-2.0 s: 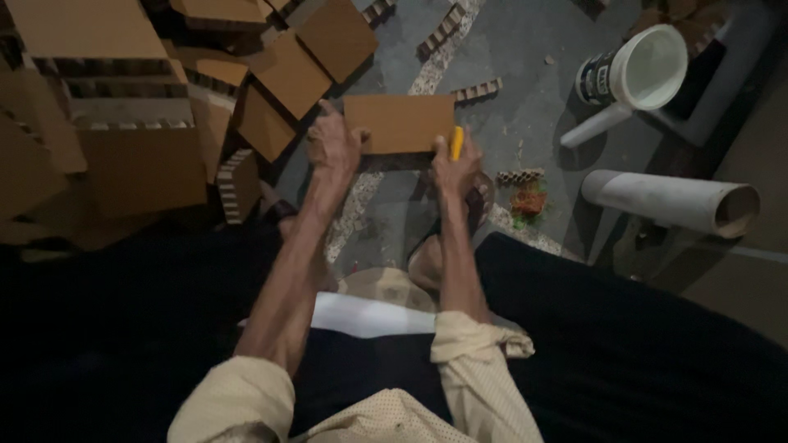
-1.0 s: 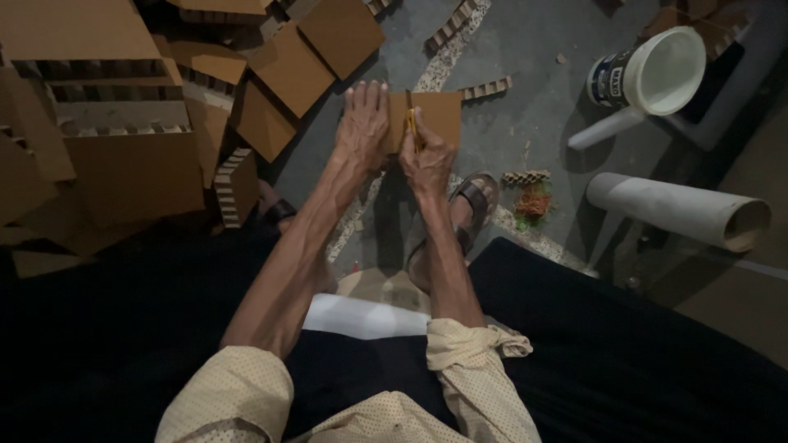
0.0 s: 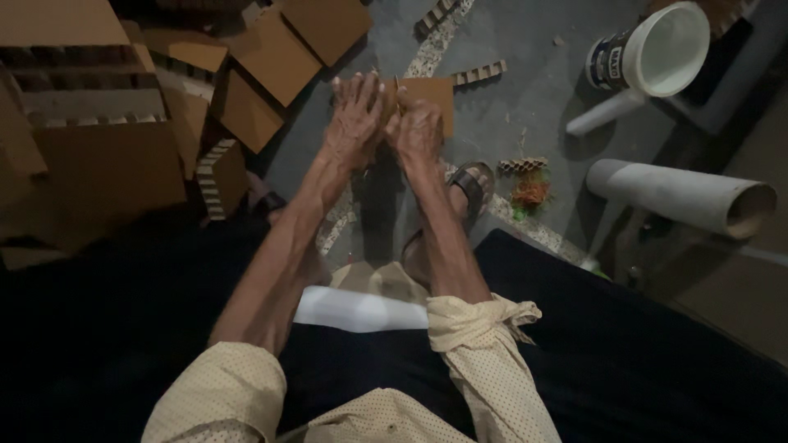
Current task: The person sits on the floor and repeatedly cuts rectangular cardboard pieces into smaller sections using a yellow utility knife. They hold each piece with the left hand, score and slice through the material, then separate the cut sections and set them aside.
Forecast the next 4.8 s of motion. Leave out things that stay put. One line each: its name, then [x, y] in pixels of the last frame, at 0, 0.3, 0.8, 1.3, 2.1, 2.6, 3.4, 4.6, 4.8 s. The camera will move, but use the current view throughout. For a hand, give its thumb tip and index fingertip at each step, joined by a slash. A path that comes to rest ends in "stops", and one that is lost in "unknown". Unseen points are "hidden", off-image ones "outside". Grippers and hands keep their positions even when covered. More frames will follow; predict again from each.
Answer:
yellow utility knife: [398, 108] [398, 126] [399, 171] [428, 153] [415, 123] [415, 119] [414, 119] [409, 123] [411, 139]
left hand: [379, 139]/[380, 83] [374, 148]/[380, 81] [379, 156]/[381, 81] [370, 152]/[395, 89] [377, 145]/[398, 88] [376, 151]/[398, 88] [374, 148]/[394, 89] [378, 153]/[393, 86] [379, 153]/[393, 87]
right hand: [398, 102]/[398, 111] [405, 125]/[400, 118] [398, 175]/[401, 148] [421, 158]/[434, 130] [417, 121]/[424, 97] [416, 121]/[421, 94] [416, 120]/[420, 94] [413, 128]/[411, 107] [415, 144]/[414, 116]

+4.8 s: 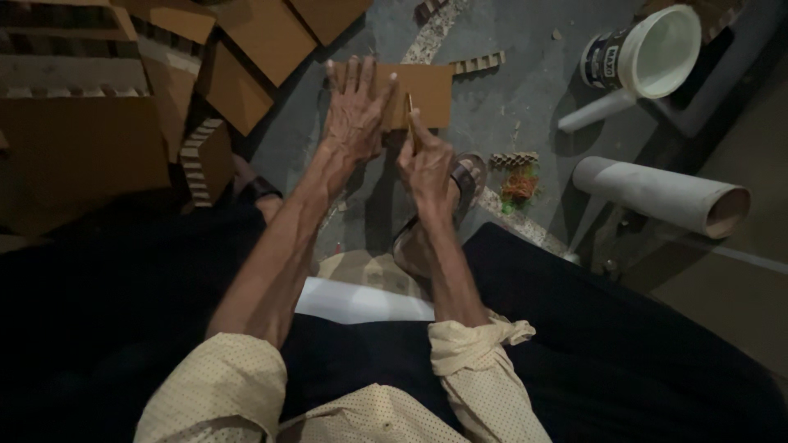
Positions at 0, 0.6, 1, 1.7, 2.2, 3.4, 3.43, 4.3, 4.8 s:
yellow utility knife: [411, 129] [411, 155] [412, 162] [417, 108] [410, 95] [408, 157] [407, 156] [516, 168] [487, 163]
rectangular honeycomb cardboard piece: [394, 97] [392, 94] [391, 96] [395, 97] [396, 97] [393, 95] [394, 95] [426, 117] [418, 128]
left hand: [377, 143]/[394, 75] [378, 138]/[392, 74] [374, 139]/[392, 76] [378, 142]/[396, 78] [377, 149]/[398, 77] [382, 136]/[394, 76] [383, 135]/[394, 76] [442, 110]/[426, 73] [458, 108]/[433, 85]
right hand: [416, 135]/[416, 106] [411, 154]/[406, 136] [413, 166]/[411, 161] [417, 112]/[424, 84] [423, 78]/[407, 102] [414, 161]/[404, 139] [412, 163]/[406, 142] [521, 123]/[511, 139] [492, 121]/[480, 135]

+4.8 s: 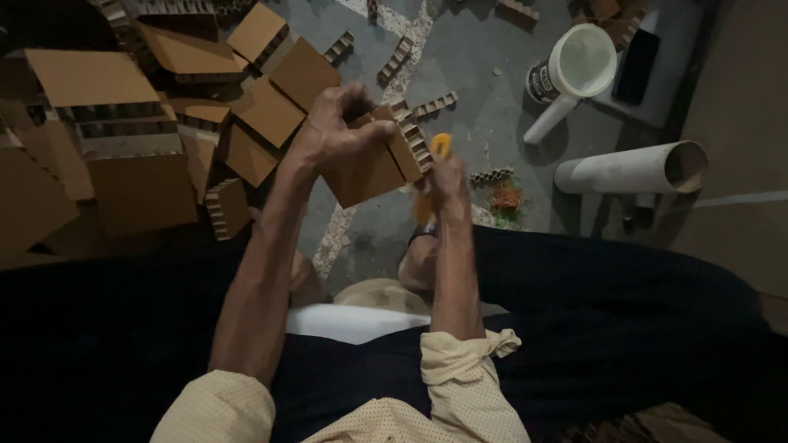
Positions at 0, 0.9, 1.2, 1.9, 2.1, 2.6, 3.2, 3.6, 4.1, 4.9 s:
yellow utility knife: [433, 170] [434, 140] [442, 141] [460, 140] [433, 172] [411, 179] [363, 146] [353, 139] [369, 188] [364, 158]
rectangular honeycomb cardboard piece: [376, 158] [379, 158] [388, 164] [282, 78] [157, 94] [208, 91] [250, 89] stops
left hand: [389, 126]/[368, 115] [388, 152]/[387, 121] [393, 160]/[397, 141] [290, 92]/[272, 31] [156, 71]/[140, 49] [278, 106]/[262, 72] [346, 177]/[334, 121] [341, 175]/[333, 121] [341, 171]/[330, 117] [333, 177]/[345, 135]
right hand: [427, 135]/[422, 149] [398, 124]/[415, 118] [409, 123]/[420, 127] [433, 121]/[437, 137] [405, 143]/[420, 150] [401, 167]/[398, 163] [361, 149]/[365, 123] [359, 143]/[355, 122] [373, 197]/[368, 172] [363, 164]/[365, 136]

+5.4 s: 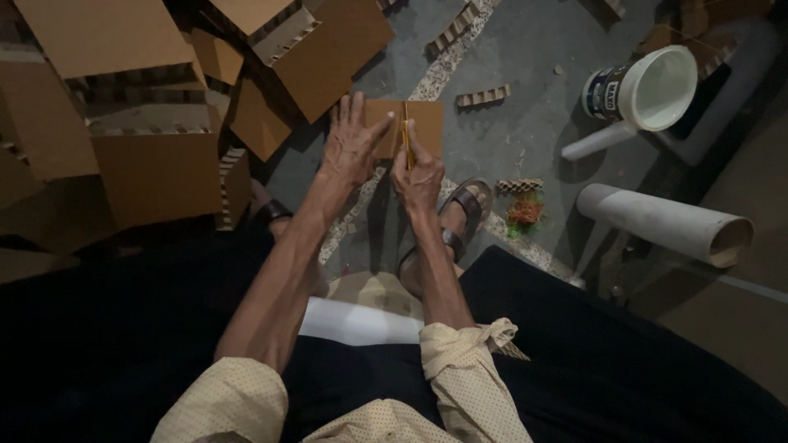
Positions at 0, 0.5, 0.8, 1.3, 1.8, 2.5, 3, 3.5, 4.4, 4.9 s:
yellow utility knife: [408, 143] [403, 137] [403, 134] [404, 166] [401, 188] [409, 156] [404, 139] [405, 170] [403, 185] [402, 186]
left hand: [368, 159]/[390, 115] [371, 162]/[390, 116] [371, 166]/[390, 113] [373, 175]/[389, 117] [370, 172]/[387, 117] [372, 169]/[391, 119] [374, 171]/[391, 119] stops
right hand: [406, 151]/[414, 120] [405, 140]/[404, 115] [404, 140]/[406, 116] [407, 177]/[407, 147] [404, 197]/[402, 170] [406, 161]/[415, 127] [404, 148]/[408, 118] [411, 166]/[403, 154] [396, 191]/[404, 158] [404, 172]/[400, 186]

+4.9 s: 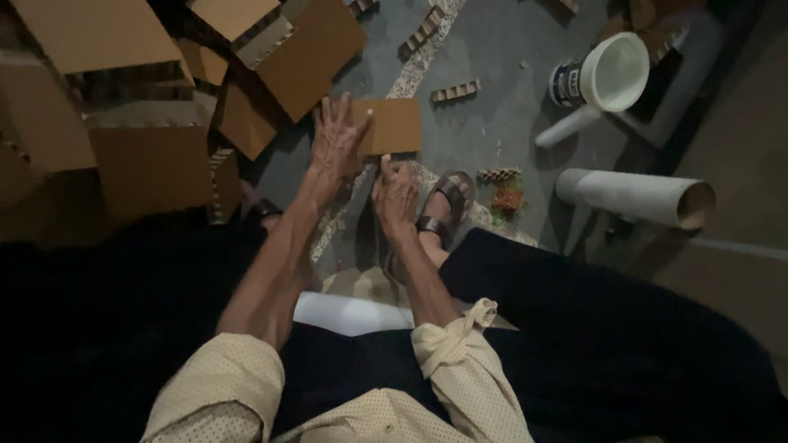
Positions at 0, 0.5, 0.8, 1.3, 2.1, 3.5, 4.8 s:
yellow utility knife: [384, 176] [370, 231] stops
rectangular honeycomb cardboard piece: [369, 127] [405, 110] [440, 135] [406, 132] [423, 125] [332, 49] hidden
left hand: [362, 164]/[369, 115] [392, 151]/[382, 81] [427, 176]/[422, 81] [431, 105]/[418, 88] [439, 121]/[438, 88] [328, 56]/outside outside
right hand: [386, 165]/[384, 180] [430, 176]/[430, 177] [512, 142]/[495, 129] [473, 112]/[444, 100] [458, 91]/[464, 76] [459, 60]/[482, 22] outside

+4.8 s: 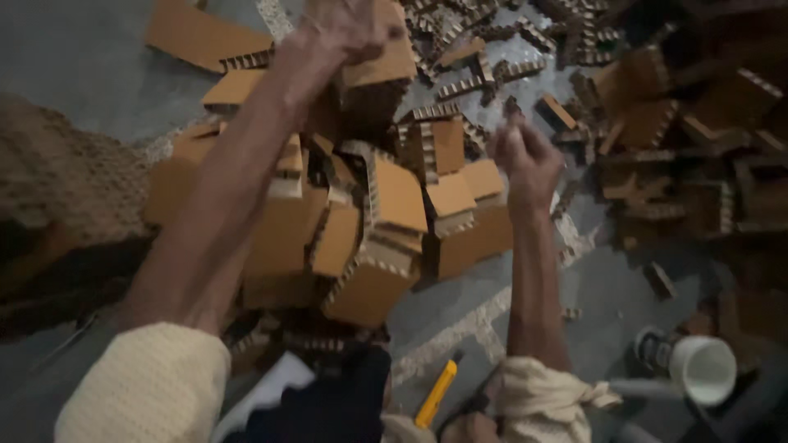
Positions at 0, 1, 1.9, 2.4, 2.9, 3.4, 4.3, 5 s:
yellow utility knife: [437, 393] [437, 393] [437, 393] [452, 393] [464, 393] [478, 393] [618, 365] [593, 342]
stack of rectangular cardboard pieces: [376, 62] [376, 80] [554, 286] [506, 238] [549, 306] [555, 317] [541, 310] [542, 316]
right hand: [514, 131]/[504, 126] [436, 44]/[411, 55] [515, 293]/[494, 282] [493, 268]/[474, 255] [494, 319]/[482, 305] [460, 388]/[464, 386] [577, 348]/[592, 324] [570, 327]/[570, 308]

